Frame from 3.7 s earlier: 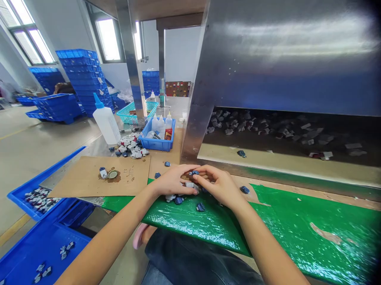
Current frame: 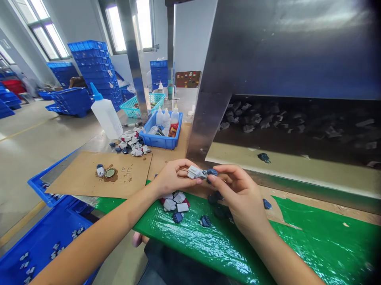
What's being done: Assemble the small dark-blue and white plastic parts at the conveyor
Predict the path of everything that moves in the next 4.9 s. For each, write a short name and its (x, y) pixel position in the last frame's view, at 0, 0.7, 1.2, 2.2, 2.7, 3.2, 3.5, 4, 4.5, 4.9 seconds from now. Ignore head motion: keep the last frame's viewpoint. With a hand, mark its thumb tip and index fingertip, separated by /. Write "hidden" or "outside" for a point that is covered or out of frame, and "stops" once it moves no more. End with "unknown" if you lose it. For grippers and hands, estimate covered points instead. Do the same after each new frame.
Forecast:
small dark-blue plastic part: (211, 173) (206, 179) (202, 183) (204, 174) (206, 176) (208, 180) (208, 182) (210, 177) (213, 190) (214, 192)
white and red plastic body: (195, 173) (193, 175) (193, 181) (193, 176) (193, 176) (195, 179) (195, 180) (198, 179) (206, 195) (206, 196)
left hand: (204, 184)/(199, 172) (198, 184)/(197, 176) (196, 189)/(198, 183) (205, 184)/(197, 175) (205, 189)/(196, 177) (204, 192)/(198, 179) (205, 194)/(197, 180) (207, 186)/(209, 169) (211, 196)/(214, 196) (212, 199)/(208, 202)
right hand: (210, 175)/(215, 170) (207, 181)/(207, 180) (203, 186)/(203, 185) (198, 184)/(202, 164) (196, 184)/(206, 171) (196, 186)/(206, 175) (196, 186)/(205, 176) (191, 189)/(204, 162) (190, 199)/(209, 190) (191, 199)/(215, 200)

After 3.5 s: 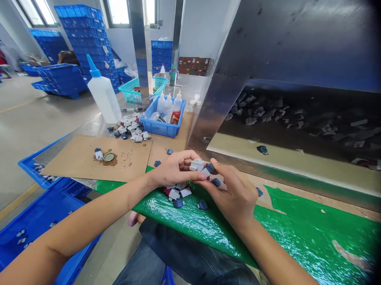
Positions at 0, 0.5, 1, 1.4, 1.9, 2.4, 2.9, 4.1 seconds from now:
small dark-blue plastic part: (211, 169) (214, 164) (216, 176) (217, 178) (217, 182) (219, 182) (217, 179) (219, 169)
white and red plastic body: (198, 166) (202, 166) (209, 181) (209, 182) (208, 186) (207, 182) (206, 180) (206, 163)
left hand: (208, 179)/(201, 167) (212, 172)/(212, 157) (215, 182)/(215, 183) (216, 184)/(209, 188) (213, 191)/(210, 190) (212, 188)/(209, 187) (215, 182)/(208, 185) (211, 173)/(208, 171)
right hand: (199, 173)/(209, 163) (194, 175)/(210, 149) (193, 184)/(211, 177) (195, 184)/(217, 186) (191, 194)/(203, 161) (193, 186)/(214, 182) (193, 182)/(214, 182) (199, 173)/(212, 162)

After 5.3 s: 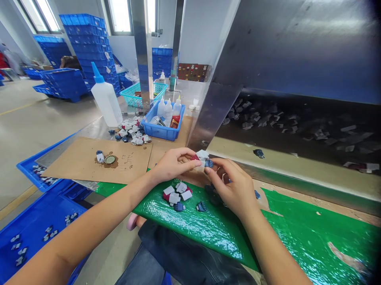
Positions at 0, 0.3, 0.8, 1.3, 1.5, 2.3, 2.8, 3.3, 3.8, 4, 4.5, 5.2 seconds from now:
small dark-blue plastic part: (208, 163) (208, 164) (209, 165) (210, 165) (208, 166) (203, 174) (206, 170) (201, 170) (199, 178) (200, 179) hidden hidden
white and red plastic body: (201, 156) (201, 156) (201, 157) (201, 161) (198, 167) (201, 163) (201, 162) (201, 160) (204, 171) stops
left hand: (203, 163)/(197, 161) (203, 162)/(197, 162) (204, 163)/(197, 162) (203, 169)/(198, 162) (199, 170)/(202, 165) (202, 169)/(197, 171) (203, 170)/(203, 160) (199, 164)/(199, 158) (203, 169)/(206, 165) (205, 176)/(207, 167) (198, 177)/(204, 168) (196, 176)/(200, 169)
right hand: (207, 168)/(207, 163) (208, 168)/(208, 164) (209, 168)/(208, 164) (209, 169)/(207, 162) (210, 169)/(207, 164) (202, 175)/(204, 175) (203, 174)/(205, 171) (205, 175)/(201, 172) (198, 182)/(201, 159) (199, 180)/(200, 159) (202, 177)/(202, 160) (204, 177)/(203, 166)

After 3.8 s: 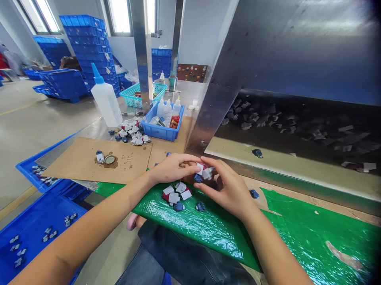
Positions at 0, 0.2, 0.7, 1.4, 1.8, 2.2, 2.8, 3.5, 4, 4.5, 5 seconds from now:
small dark-blue plastic part: (198, 178) (200, 179) hidden hidden hidden hidden (204, 164) (199, 168) (197, 167) (195, 169) (201, 176)
left hand: (202, 169)/(205, 165) (204, 175)/(206, 167) (197, 177)/(203, 168) (195, 176)/(199, 169) (196, 174)/(199, 167) (201, 177)/(205, 159) (203, 182)/(204, 160) (200, 185)/(210, 169) (204, 187)/(209, 168) (205, 191)/(207, 168) (200, 163)/(199, 172)
right hand: (198, 181)/(200, 159) (198, 180)/(200, 159) (201, 176)/(201, 160) (203, 176)/(202, 166) (207, 177)/(204, 168) (213, 175)/(208, 170) (215, 177)/(210, 172) (210, 177)/(206, 177) (211, 178)/(206, 176) (210, 179)/(205, 178) (200, 177)/(202, 177)

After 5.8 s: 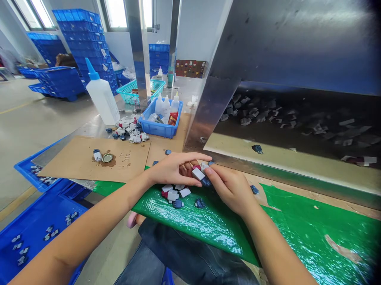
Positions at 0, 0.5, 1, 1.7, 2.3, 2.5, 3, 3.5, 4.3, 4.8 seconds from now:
small dark-blue plastic part: (206, 181) (203, 172) (201, 170) (206, 165) (204, 164) stops
white and red plastic body: (199, 172) (194, 168) (193, 166) (196, 163) stops
left hand: (202, 188)/(211, 162) (201, 181)/(198, 162) (193, 175)/(200, 162) (197, 171)/(197, 160) (195, 168)/(202, 157) (195, 167)/(202, 159) (196, 169)/(198, 162) (197, 169)/(198, 162) stops
right hand: (205, 170)/(206, 181) (200, 174)/(200, 176) (197, 177)/(197, 168) (206, 169)/(202, 162) (207, 168)/(199, 159) (207, 168)/(200, 160) (206, 170)/(200, 164) (205, 170)/(201, 166) (206, 168)/(203, 161) (204, 171)/(200, 160)

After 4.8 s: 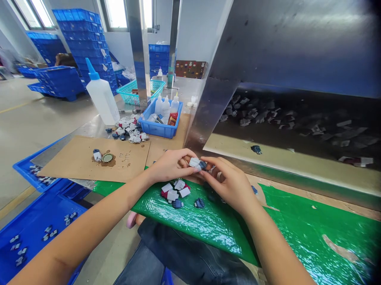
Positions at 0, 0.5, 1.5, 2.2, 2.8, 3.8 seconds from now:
left hand: (198, 171)/(197, 161) (197, 173)/(195, 163) (200, 180)/(197, 167) (200, 178)/(197, 167) (198, 175)/(200, 163) (196, 169)/(197, 161)
right hand: (203, 171)/(200, 160) (203, 172)/(201, 159) (196, 177)/(198, 153) (197, 176)/(198, 158) (210, 165)/(204, 161) (212, 163)/(207, 156)

